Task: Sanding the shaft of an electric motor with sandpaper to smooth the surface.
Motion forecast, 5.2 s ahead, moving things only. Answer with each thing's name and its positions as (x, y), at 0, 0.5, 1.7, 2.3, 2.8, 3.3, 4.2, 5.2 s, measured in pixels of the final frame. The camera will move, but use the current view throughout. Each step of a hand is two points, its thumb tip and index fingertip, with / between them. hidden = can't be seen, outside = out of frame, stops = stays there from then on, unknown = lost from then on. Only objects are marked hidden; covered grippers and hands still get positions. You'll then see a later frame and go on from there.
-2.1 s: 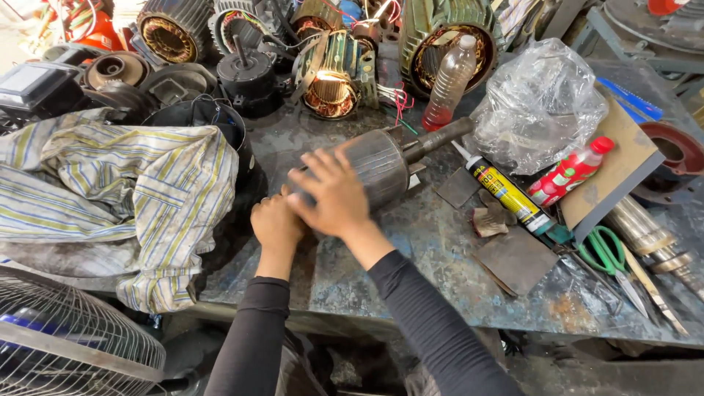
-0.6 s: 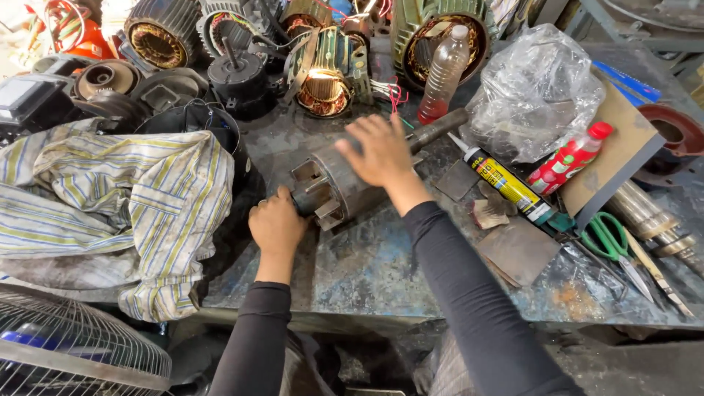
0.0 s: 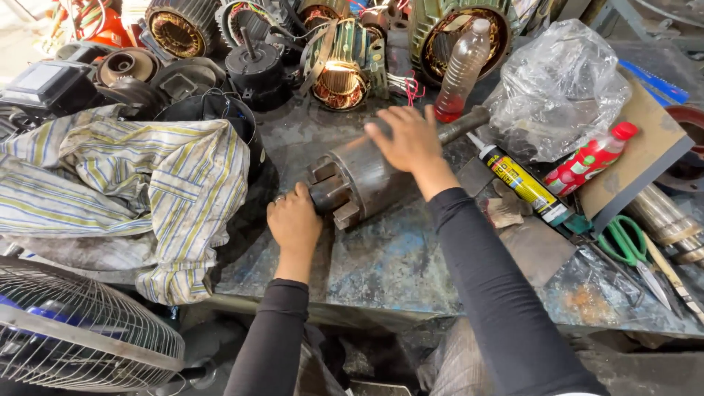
metal motor rotor with shaft: (372, 173) (378, 174) (382, 176) (383, 182) (396, 191) (399, 195) (397, 189) (360, 158)
small dark sandpaper piece: hidden (353, 155) hidden hidden hidden hidden (325, 195) hidden
left hand: (302, 204)/(301, 196) (304, 210)/(301, 198) (306, 214)/(305, 208) (310, 223)/(309, 209) (323, 230)/(318, 222) (332, 245)/(319, 225) (317, 235)/(315, 224) (297, 194)/(297, 178)
right hand: (366, 127)/(376, 113) (329, 154)/(332, 135) (320, 173)/(323, 147) (319, 174)/(324, 148) (316, 193)/(327, 163) (392, 152)/(406, 141) (305, 196)/(312, 184) (343, 128)/(341, 118)

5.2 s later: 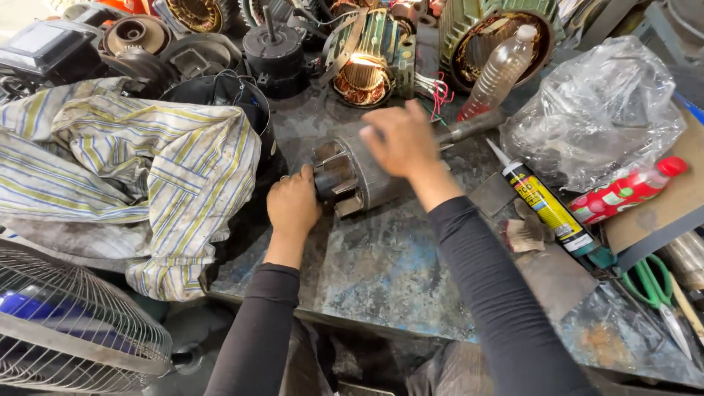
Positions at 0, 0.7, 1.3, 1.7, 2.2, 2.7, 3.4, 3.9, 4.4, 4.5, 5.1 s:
small dark sandpaper piece: hidden (403, 137) (406, 141) (408, 144) (405, 137) hidden hidden hidden (327, 169) (341, 163) (320, 172)
right hand: (364, 130)/(362, 118) (391, 129)/(401, 109) (389, 148)/(404, 116) (402, 146)/(406, 114) (390, 124)/(387, 111) (376, 123)/(375, 115) (381, 113)/(394, 110) (335, 123)/(343, 116) (302, 171)/(311, 149) (322, 162)/(329, 143) (298, 176)/(307, 147)

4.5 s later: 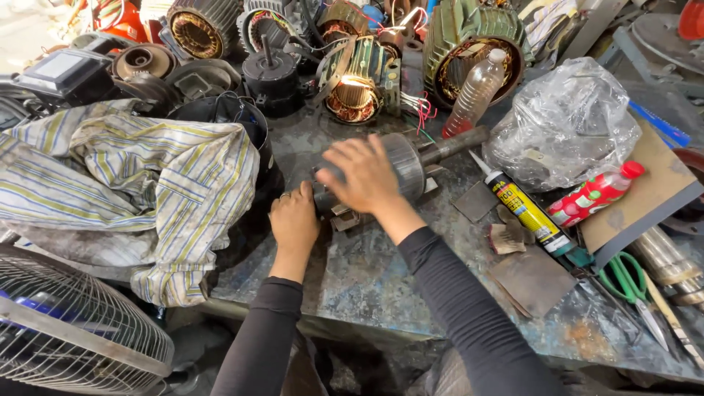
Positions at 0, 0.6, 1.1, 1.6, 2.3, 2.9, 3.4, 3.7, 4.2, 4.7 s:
metal motor rotor with shaft: (378, 176) (376, 175) (373, 176) (372, 176) (370, 164) (370, 164) (370, 170) (370, 178) (369, 170) (371, 167)
small dark sandpaper piece: (336, 174) (316, 182) (363, 154) (400, 154) (325, 180) (322, 182) hidden hidden hidden (325, 184)
left hand: (302, 203)/(306, 194) (301, 205)/(302, 198) (303, 203)/(304, 189) (306, 207)/(303, 189) (297, 198)/(296, 177) (295, 197)/(296, 178) (299, 202)/(299, 184) (299, 207)/(300, 192) (298, 203)/(297, 186) (293, 199)/(294, 186)
right hand: (318, 173)/(324, 156) (295, 186)/(303, 160) (340, 146)/(355, 135) (393, 148)/(399, 126) (325, 172)/(331, 144) (309, 182)/(316, 152) (333, 150)/(340, 138) (363, 144)/(367, 134) (344, 188)/(357, 155) (311, 190)/(332, 160)

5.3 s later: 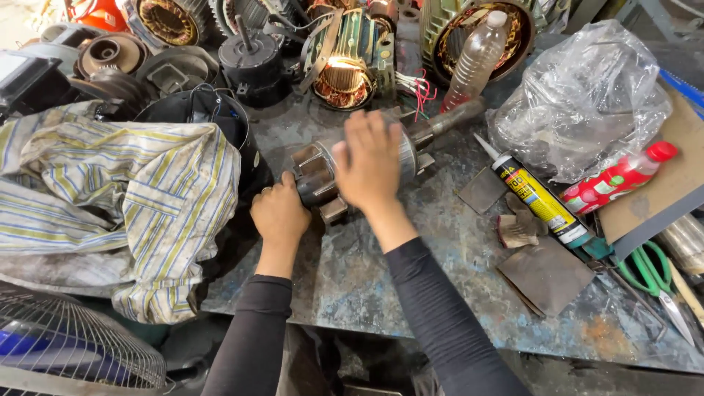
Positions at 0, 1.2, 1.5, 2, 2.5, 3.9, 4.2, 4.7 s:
metal motor rotor with shaft: (365, 165) (394, 201) (405, 211) (428, 231) (431, 239) (459, 282) (467, 283) (478, 296)
small dark sandpaper piece: hidden hidden hidden (379, 254) (396, 286) hidden (437, 280) hidden
left hand: (291, 202)/(289, 187) (334, 260)/(315, 229) (337, 269)/(321, 235) (358, 304)/(337, 263) (352, 295)/(343, 274) (404, 368)/(382, 338) (407, 367)/(383, 341) (419, 393)/(392, 345)
right hand: (340, 142)/(345, 121) (353, 199)/(349, 175) (356, 226)/(353, 197) (365, 269)/(365, 226) (383, 302)/(378, 252) (443, 226)/(441, 213) (422, 293)/(407, 261) (461, 254)/(451, 233)

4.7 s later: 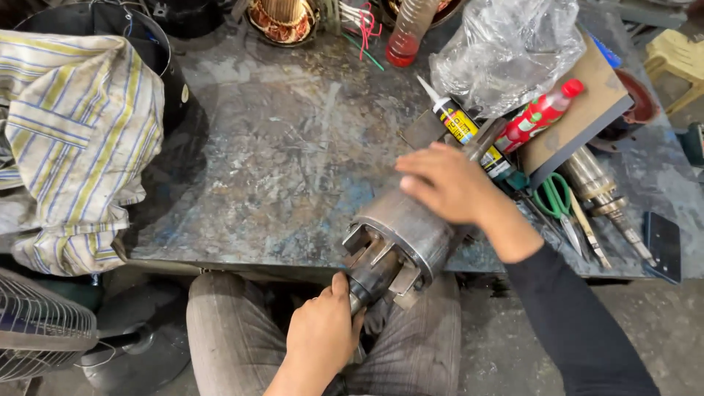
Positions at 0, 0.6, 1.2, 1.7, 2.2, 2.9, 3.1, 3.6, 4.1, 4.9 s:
metal motor rotor with shaft: (416, 225) (411, 219) (413, 219) (402, 216) (401, 214) (401, 212) (402, 215) (398, 214) (401, 208) (400, 208)
small dark sandpaper piece: hidden hidden (409, 233) (471, 197) (467, 193) (461, 186) (401, 260) (414, 217) hidden hidden
left hand: (363, 315)/(338, 277) (359, 304)/(334, 279) (357, 307)/(331, 289) (353, 306)/(325, 288) (349, 305)/(324, 285) (346, 303)/(323, 286) (346, 304)/(320, 282) (345, 303)/(321, 286) (347, 305)/(326, 282) (347, 303)/(323, 275)
right hand: (399, 179)/(392, 166) (334, 219)/(348, 203) (388, 228)/(369, 217) (456, 189)/(442, 166) (449, 221)/(415, 203) (460, 190)/(441, 155) (392, 275)/(372, 228) (402, 214)/(377, 196) (421, 147)/(416, 128) (382, 183)/(371, 133)

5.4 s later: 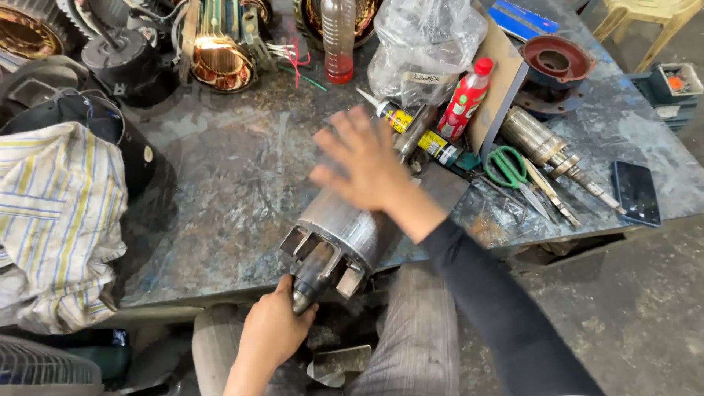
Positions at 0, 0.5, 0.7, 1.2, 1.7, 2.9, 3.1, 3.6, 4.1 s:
metal motor rotor with shaft: (348, 215) (349, 211) (346, 206) (347, 208) (346, 205) (337, 197) (334, 194) (310, 186) (302, 178)
small dark sandpaper piece: hidden hidden hidden (320, 204) (322, 221) (311, 212) (309, 211) (322, 161) (302, 146)
left hand: (314, 308)/(292, 288) (312, 305)/(293, 291) (308, 302)/(290, 280) (306, 300)/(293, 287) (308, 300)/(298, 283) (296, 287)/(285, 274) (287, 283)/(267, 266) (270, 267)/(247, 242) (263, 255)/(240, 240)
right hand: (312, 170)/(313, 132) (315, 170)/(316, 135) (308, 177)/(315, 134) (301, 221)/(301, 166) (312, 250)/(304, 196) (317, 201)/(304, 167) (296, 217)/(282, 189) (302, 165)/(297, 138) (285, 153)/(287, 126)

